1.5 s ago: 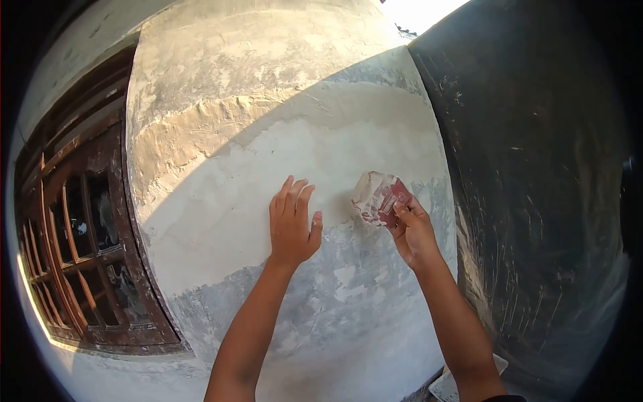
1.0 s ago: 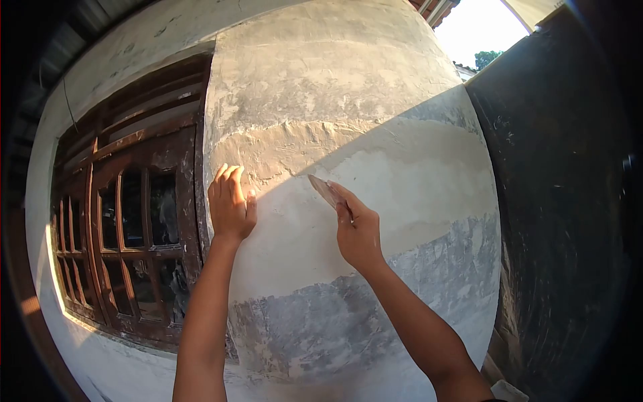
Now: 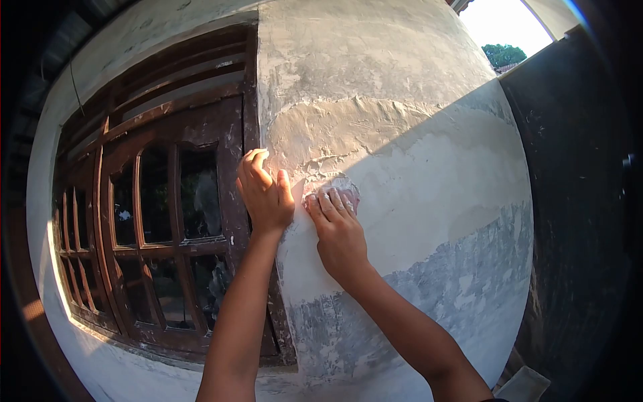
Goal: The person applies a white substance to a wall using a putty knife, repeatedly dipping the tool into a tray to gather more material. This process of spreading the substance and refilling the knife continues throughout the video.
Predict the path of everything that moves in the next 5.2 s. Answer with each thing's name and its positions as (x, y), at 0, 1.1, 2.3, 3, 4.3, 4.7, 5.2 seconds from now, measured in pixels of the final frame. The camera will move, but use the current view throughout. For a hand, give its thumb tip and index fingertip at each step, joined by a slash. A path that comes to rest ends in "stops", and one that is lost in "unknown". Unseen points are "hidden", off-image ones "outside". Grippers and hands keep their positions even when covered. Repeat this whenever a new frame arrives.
red plastic putty scraper: (335, 195) (332, 153) (360, 157) (346, 143) (321, 155) (333, 155) (328, 154)
left hand: (282, 173)/(265, 153) (285, 173)/(271, 156) (282, 171)/(270, 156) (283, 171)/(270, 156) (284, 172)/(271, 159) (284, 171)/(271, 158) (290, 175)/(278, 159)
right hand: (331, 221)/(313, 193) (341, 145)/(337, 118) (369, 148)/(377, 125) (359, 136)/(362, 112) (332, 146)/(338, 120) (346, 146)/(355, 122) (339, 147)/(347, 120)

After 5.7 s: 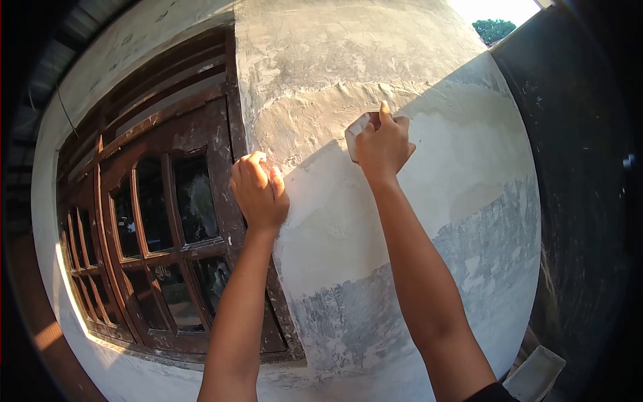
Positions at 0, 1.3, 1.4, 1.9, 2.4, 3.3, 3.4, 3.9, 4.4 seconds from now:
red plastic putty scraper: (359, 134) (538, 220) (548, 228) (571, 284) (549, 349) (533, 377) (533, 373) (524, 370) (524, 371)
left hand: (274, 169)/(263, 155) (523, 229)/(517, 215) (534, 236)/(529, 222) (556, 290)/(554, 281) (533, 353)/(536, 342) (508, 390)/(501, 399) stops
right hand: (359, 130)/(372, 108) (547, 217)/(547, 201) (557, 225)/(558, 210) (577, 285)/(581, 269) (554, 347)/(560, 338) (537, 378)/(539, 370) (536, 374)/(538, 366) (527, 372)/(527, 364) (527, 373)/(528, 365)

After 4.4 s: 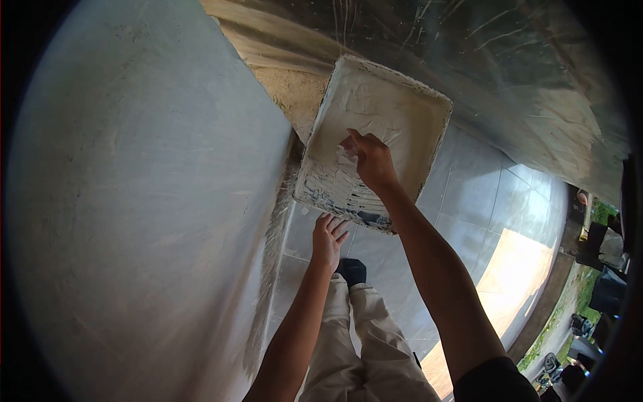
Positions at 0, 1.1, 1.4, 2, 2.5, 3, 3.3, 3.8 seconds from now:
red plastic putty scraper: (348, 148) (344, 161) (343, 165) (343, 176) (337, 185) (356, 145) stops
right hand: (363, 150)/(350, 131) (359, 162)/(347, 140) (360, 169)/(349, 146) (356, 176)/(345, 157) (349, 187)/(335, 168) (371, 146)/(357, 126) stops

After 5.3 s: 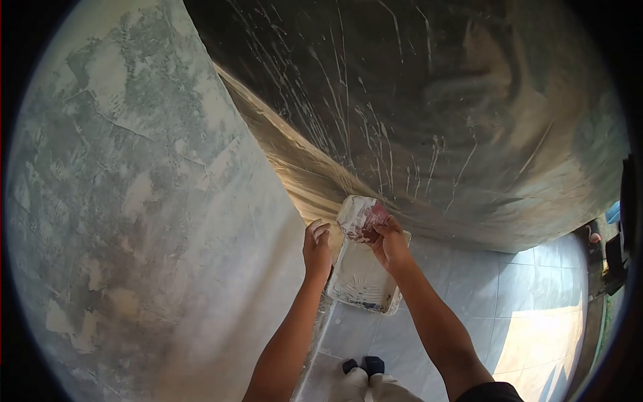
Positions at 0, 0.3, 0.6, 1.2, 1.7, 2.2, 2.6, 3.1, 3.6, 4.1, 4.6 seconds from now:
red plastic putty scraper: (362, 218) (323, 169) (190, 110) hidden hidden hidden hidden hidden hidden hidden hidden
left hand: (325, 230)/(321, 220) (261, 191)/(257, 167) (96, 170)/(94, 126) unknown
right hand: (375, 223)/(372, 211) (342, 179)/(334, 156) (222, 118)/(211, 84) unknown

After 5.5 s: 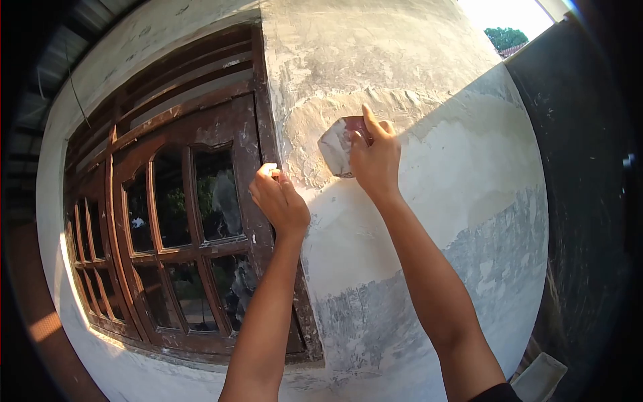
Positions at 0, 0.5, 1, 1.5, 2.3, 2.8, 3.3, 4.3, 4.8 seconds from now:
red plastic putty scraper: (342, 146) (364, 134) (326, 160) (379, 127) (355, 146) (349, 144) (373, 149) (357, 152) (326, 156)
right hand: (355, 140)/(361, 112) (375, 124)/(387, 101) (340, 148)/(336, 121) (390, 128)/(401, 101) (370, 137)/(376, 110) (361, 135)/(369, 108) (385, 144)/(396, 121) (368, 148)/(384, 122) (343, 151)/(357, 125)

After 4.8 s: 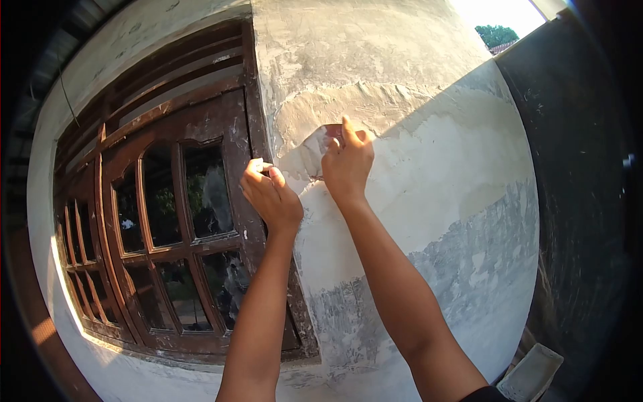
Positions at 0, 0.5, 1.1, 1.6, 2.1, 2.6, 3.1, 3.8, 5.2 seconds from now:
red plastic putty scraper: (318, 150) (347, 141) (360, 149) (361, 152) (328, 142) (355, 153) (406, 178) (530, 240) (536, 366)
left hand: (274, 167)/(263, 162) (275, 166)/(265, 162) (275, 167)/(263, 160) (278, 167)/(264, 160) (276, 169)/(264, 162) (279, 169)/(265, 162) (315, 171)/(295, 155) (519, 241)/(515, 227) (518, 380)/(520, 372)
right hand: (334, 144)/(348, 118) (357, 138)/(376, 118) (369, 147)/(385, 126) (374, 149)/(389, 127) (343, 138)/(358, 112) (368, 150)/(382, 129) (418, 172)/(427, 159) (539, 236)/(541, 233) (542, 366)/(543, 362)

